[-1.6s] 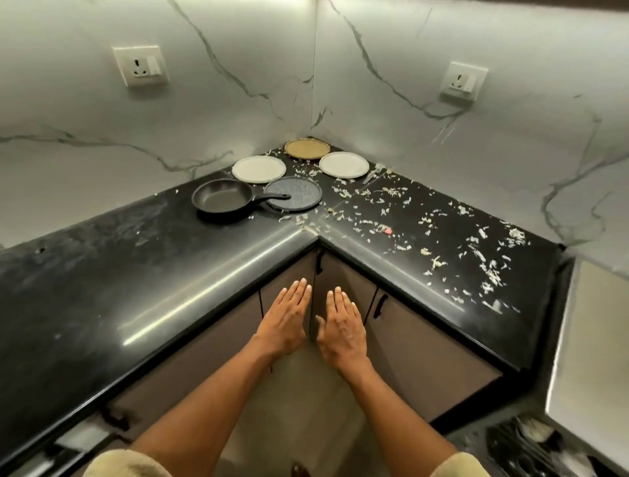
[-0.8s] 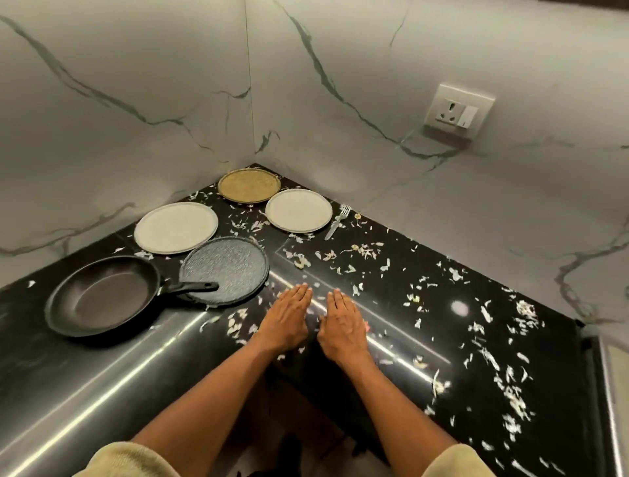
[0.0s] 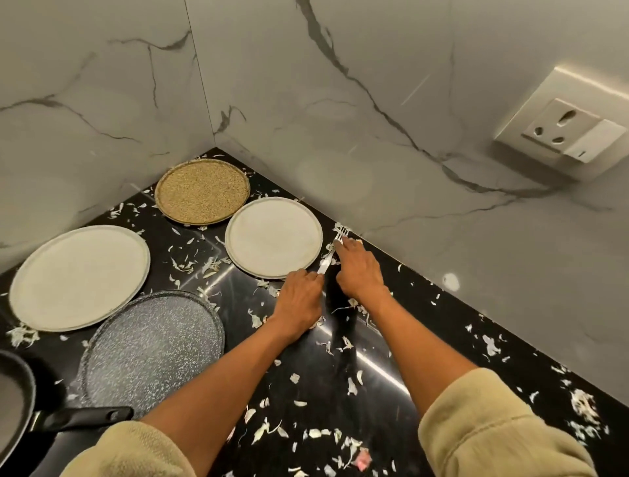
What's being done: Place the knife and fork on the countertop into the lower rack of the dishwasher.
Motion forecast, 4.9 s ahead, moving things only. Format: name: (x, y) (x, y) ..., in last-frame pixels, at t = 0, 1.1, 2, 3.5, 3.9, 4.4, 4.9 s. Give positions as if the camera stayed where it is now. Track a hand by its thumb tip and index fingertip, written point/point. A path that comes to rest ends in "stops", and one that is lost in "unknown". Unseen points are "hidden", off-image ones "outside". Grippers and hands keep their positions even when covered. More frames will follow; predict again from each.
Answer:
silver fork: (330, 254) (339, 277) outside hidden hidden hidden outside
left hand: (310, 298)/(314, 295) (302, 304)/(312, 297) outside unknown
right hand: (347, 266)/(336, 237) (365, 281)/(355, 264) outside unknown

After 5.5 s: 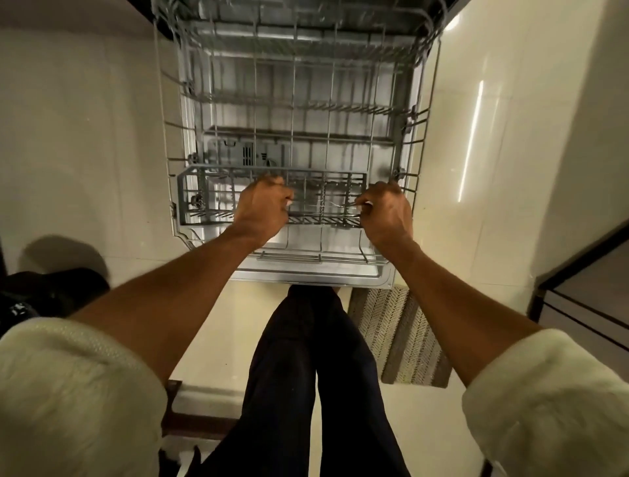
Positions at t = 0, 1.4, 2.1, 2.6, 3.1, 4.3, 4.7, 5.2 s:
left hand: (279, 203)/(291, 201) (285, 197)/(294, 193) (278, 202)/(288, 197) (275, 205)/(287, 199) (274, 209)/(284, 199) (272, 210)/(284, 193) (279, 214)/(285, 186) (279, 224)/(285, 186)
right hand: (368, 209)/(357, 205) (367, 210)/(357, 200) (361, 214)/(356, 201) (362, 216)/(356, 204) (358, 218)/(356, 204) (362, 216)/(356, 201) (361, 217)/(355, 199) (354, 227)/(352, 194)

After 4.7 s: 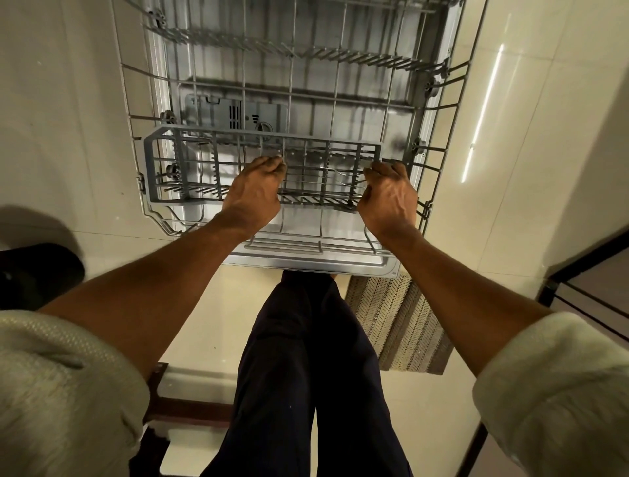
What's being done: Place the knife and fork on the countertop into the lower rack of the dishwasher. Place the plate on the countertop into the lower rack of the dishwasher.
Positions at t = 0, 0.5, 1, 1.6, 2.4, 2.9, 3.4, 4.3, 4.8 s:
left hand: (272, 191)/(281, 155) (272, 204)/(280, 156) (257, 256)/(253, 196) (30, 402)/outside unknown
right hand: (373, 199)/(367, 176) (364, 211)/(364, 169) (324, 244)/(345, 189) (46, 386)/(67, 246) unknown

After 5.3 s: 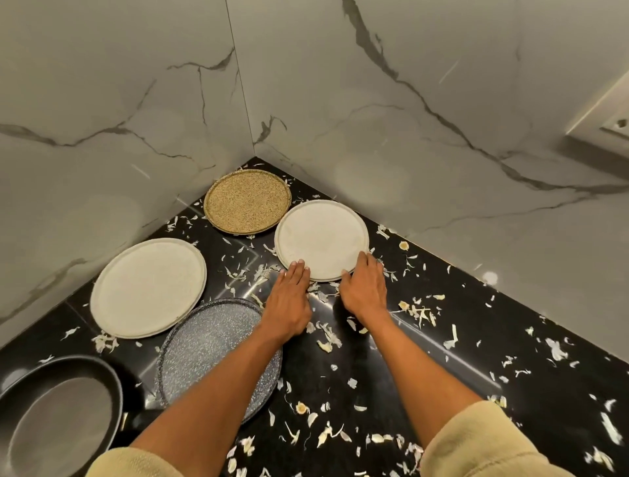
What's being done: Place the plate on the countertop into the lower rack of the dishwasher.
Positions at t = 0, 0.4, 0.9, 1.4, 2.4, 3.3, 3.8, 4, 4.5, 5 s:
small white plate: (321, 239) (319, 240) (305, 245) (330, 314) outside hidden outside outside outside outside
left hand: (307, 291)/(305, 263) (301, 300)/(302, 268) (288, 277)/(296, 241) (289, 297)/(311, 291) outside unknown
right hand: (347, 271)/(363, 252) (349, 253)/(363, 250) (338, 260)/(336, 257) (371, 329)/(366, 336) outside unknown

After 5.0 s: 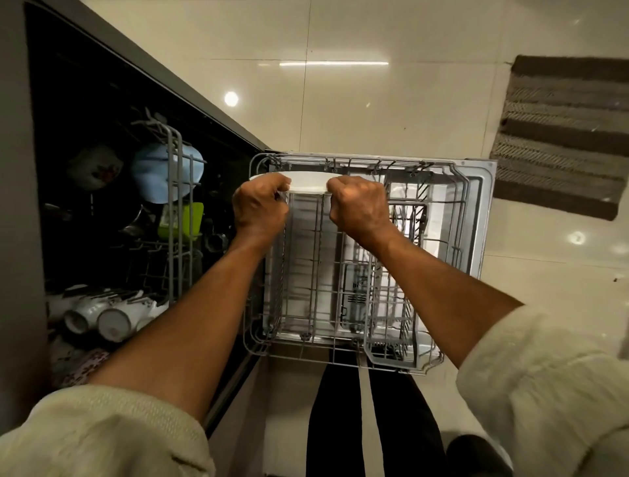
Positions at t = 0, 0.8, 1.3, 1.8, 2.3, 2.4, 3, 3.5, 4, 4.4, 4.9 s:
small white plate: (306, 183) (318, 168) (302, 167) (300, 171) (301, 178) stops
left hand: (278, 195)/(286, 187) (282, 163)/(294, 150) (265, 159)/(277, 155) (264, 163)/(275, 157) (268, 180)/(275, 160) (269, 183)/(271, 159) (281, 201)/(276, 161) (288, 243)/(275, 192) (267, 405)/(224, 349) unknown
right hand: (347, 200)/(338, 202) (361, 166)/(347, 171) (348, 171)/(334, 167) (344, 180)/(329, 175) (336, 180)/(329, 181) (340, 181)/(330, 170) (342, 203)/(330, 160) (313, 249)/(305, 197) (312, 410)/(288, 356) unknown

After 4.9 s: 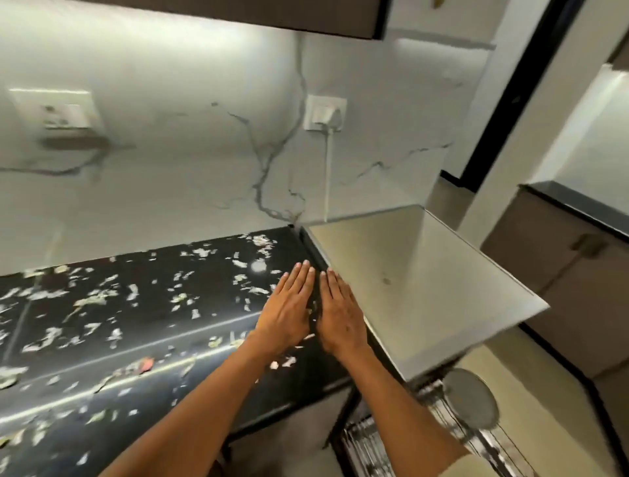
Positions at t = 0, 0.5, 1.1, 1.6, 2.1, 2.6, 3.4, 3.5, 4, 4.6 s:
gray speckled plate: hidden outside outside outside outside outside outside (16, 328) (320, 332) (496, 390)
left hand: (304, 308)/(306, 266) (86, 317)/(74, 276) outside outside outside outside outside outside/(3, 338) (287, 349)/(314, 333) (464, 377)/(498, 382)
right hand: (314, 303)/(319, 273) (112, 291)/(108, 260) outside outside outside outside (28, 335)/(17, 327) (84, 335)/(73, 320) (358, 351)/(348, 335) (531, 416)/(527, 408)

